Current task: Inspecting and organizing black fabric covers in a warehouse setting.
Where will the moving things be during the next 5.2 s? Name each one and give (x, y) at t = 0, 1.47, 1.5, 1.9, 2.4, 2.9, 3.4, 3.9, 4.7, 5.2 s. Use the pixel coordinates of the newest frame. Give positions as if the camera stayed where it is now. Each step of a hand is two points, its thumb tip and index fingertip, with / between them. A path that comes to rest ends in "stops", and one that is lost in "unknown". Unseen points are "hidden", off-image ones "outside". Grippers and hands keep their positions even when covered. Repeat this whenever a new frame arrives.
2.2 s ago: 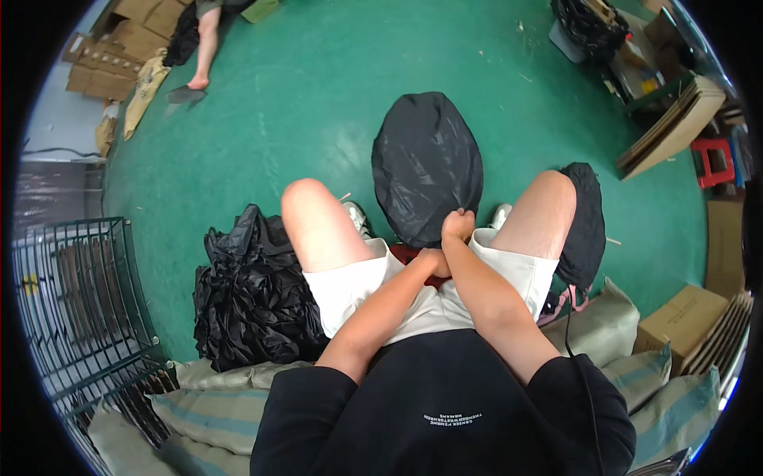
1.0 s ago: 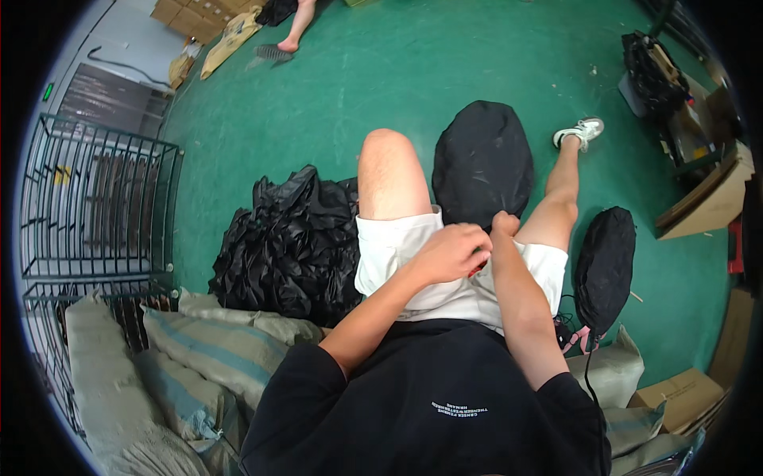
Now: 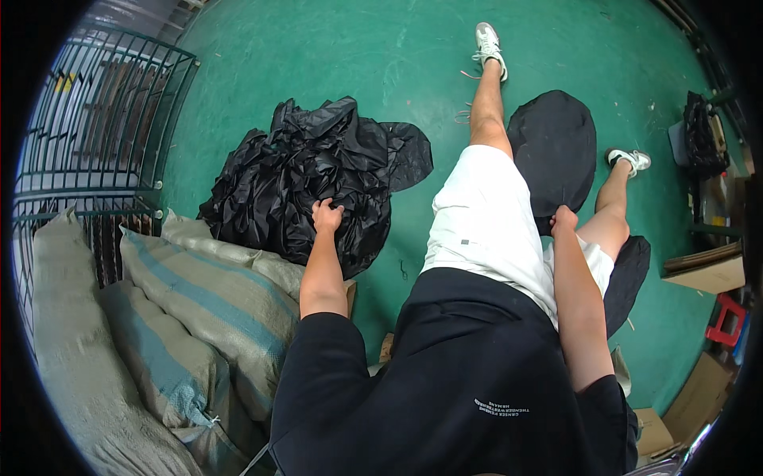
black fabric cover: hidden hidden hidden hidden (341, 206) (393, 132) (565, 216) (550, 225) (555, 190) (542, 152)
left hand: (341, 207)/(329, 198) (323, 203)/(312, 208) (323, 204)/(313, 209) (321, 197)/(320, 198) (308, 194)/(307, 197) (343, 113)/(349, 122) (561, 276)/(553, 270) (539, 206)/(534, 212) (537, 191)/(556, 170) (501, 115)/(487, 110)
right hand: (561, 209)/(556, 209) (557, 203)/(553, 207) (557, 203)/(554, 207) (565, 207)/(564, 211) (563, 204)/(560, 209) (551, 198)/(550, 204) (579, 205)/(561, 195) (557, 231)/(552, 204) (555, 203)/(578, 174) (632, 218)/(620, 220)

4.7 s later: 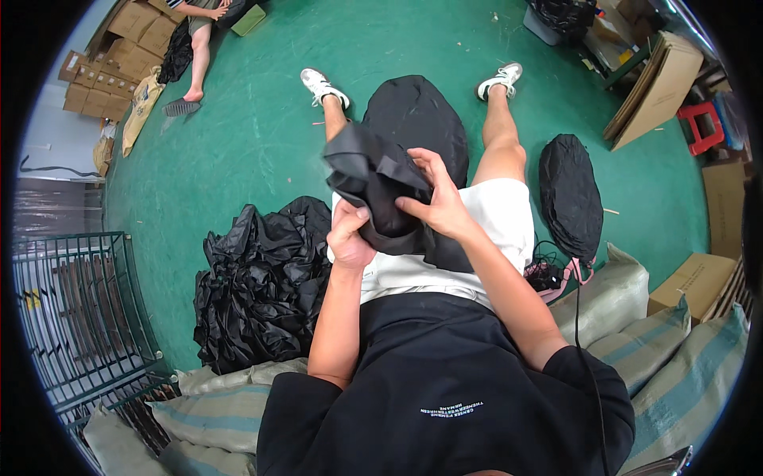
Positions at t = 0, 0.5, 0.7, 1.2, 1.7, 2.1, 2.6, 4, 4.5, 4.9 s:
black fabric cover: (387, 193) (367, 165) (398, 174) (390, 201) (420, 190) (413, 202) (413, 221) (418, 196) (418, 262) (437, 235)
left hand: (361, 211)/(372, 178) (312, 166)/(298, 173) (399, 210)/(396, 206) (447, 232)/(449, 228) (406, 195)/(408, 167) (366, 186)/(390, 186) (343, 193)/(327, 218) (340, 151)/(346, 140) (299, 206)/(326, 211) (291, 194)/(364, 164)
right hand: (402, 199)/(408, 158) (484, 152)/(473, 164) (401, 185)/(403, 188) (424, 199)/(415, 190) (447, 198)/(424, 158) (443, 202)/(431, 164) (479, 182)/(466, 204) (477, 204)/(472, 197) (534, 268)/(507, 256) (544, 245)/(507, 226)

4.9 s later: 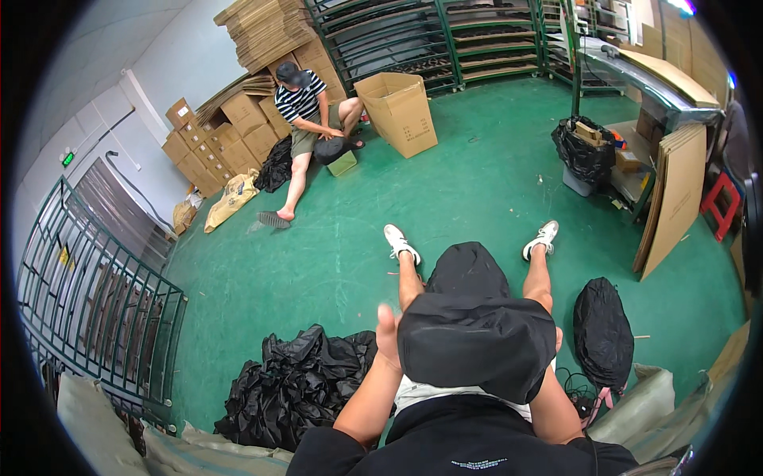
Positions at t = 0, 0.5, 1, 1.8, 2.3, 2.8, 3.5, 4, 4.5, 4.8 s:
black fabric cover: (476, 345) (489, 337) (474, 317) (490, 317) (482, 316) (463, 325) (472, 319) (470, 223) (467, 259) (465, 284)
left hand: (389, 309)/(435, 300) (400, 357)/(440, 315) (383, 337)/(404, 295) (424, 334)/(437, 308) (419, 318)/(432, 307) (417, 340)/(431, 320) (431, 297)/(445, 295) (424, 213)/(431, 212) (433, 278)/(437, 279) (429, 298)/(432, 303)
right hand: (550, 352)/(522, 340) (557, 348)/(530, 321) (567, 318)/(540, 278) (550, 297)/(527, 282) (548, 294)/(520, 281) (510, 330)/(491, 315) (513, 303)/(507, 300) (515, 212)/(510, 209) (497, 275)/(501, 277) (496, 294)/(501, 298)

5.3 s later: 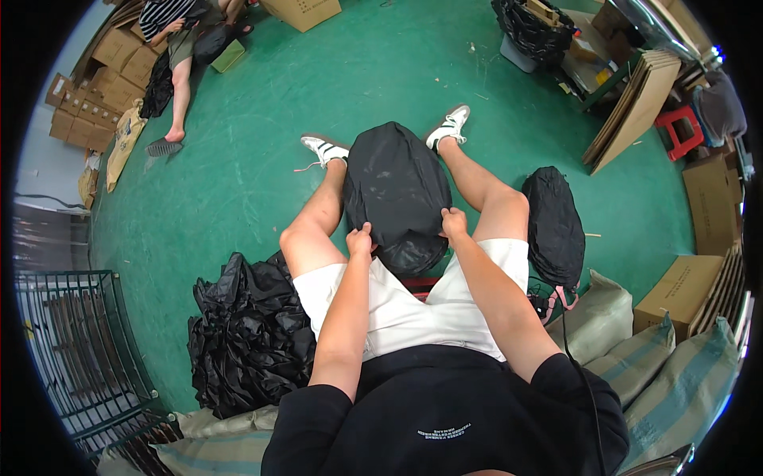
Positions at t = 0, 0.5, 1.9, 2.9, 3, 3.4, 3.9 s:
left hand: (364, 222)/(362, 227) (371, 224)/(373, 232) (416, 231)/(405, 205) (412, 251)/(412, 242) (404, 248)/(406, 239) (346, 245)/(384, 223) (350, 248)/(393, 226)
right hand: (443, 209)/(446, 209) (431, 216)/(434, 220) (428, 222)/(434, 216) (408, 246)/(411, 244) (409, 247)/(410, 247) (393, 254)/(391, 257) (394, 262)/(393, 259)

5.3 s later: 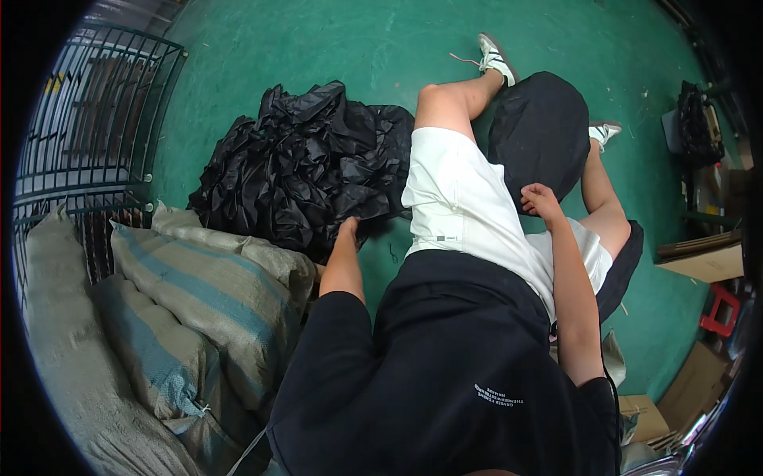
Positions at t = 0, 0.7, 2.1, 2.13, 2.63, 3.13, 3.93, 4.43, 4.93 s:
black fabric cover: hidden (365, 168) (525, 180) (524, 178) (533, 155) (546, 158) (553, 165) (530, 197) (558, 241)
left hand: (357, 216)/(353, 228) (342, 120)/(346, 121) (509, 150)/(514, 150) (504, 144)/(511, 145) (486, 98)/(513, 93) (498, 135)/(499, 103) (500, 122)/(518, 124) (515, 163)/(525, 174) (526, 107)/(517, 159)
right hand: (521, 188)/(520, 191) (518, 187)/(516, 189) (560, 175)/(545, 168) (561, 174)/(547, 167) (597, 188)/(578, 165) (599, 196)/(587, 177) (597, 227)/(605, 175) (563, 193)/(568, 170) (601, 263)/(582, 262)

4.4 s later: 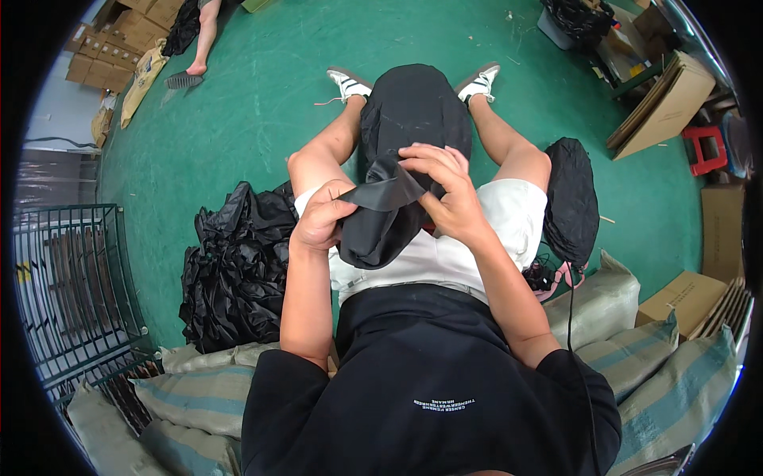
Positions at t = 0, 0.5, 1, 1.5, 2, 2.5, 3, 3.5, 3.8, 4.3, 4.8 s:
black fabric cover: (383, 215) (406, 246) (415, 244) (420, 233) (392, 175) (388, 166) (473, 189) (448, 192) (444, 187) (449, 205) (463, 196)
left hand: (346, 199)/(369, 199) (294, 167)/(318, 209) (295, 229)/(351, 165) (307, 231)/(348, 192) (313, 160)/(337, 135) (294, 161)/(293, 127) (443, 201)/(457, 205) (399, 201)/(409, 182) (383, 197)/(397, 177) (393, 211)/(389, 167) (368, 179)/(393, 170)
right hand: (421, 188)/(407, 166) (491, 230)/(472, 239) (496, 210)/(459, 223) (521, 182)/(477, 173) (474, 216)/(435, 204) (475, 204)/(448, 176) (480, 203)/(462, 179) (498, 188)/(477, 161) (522, 180)/(501, 155) (536, 171)/(509, 158) (544, 172)/(515, 152)

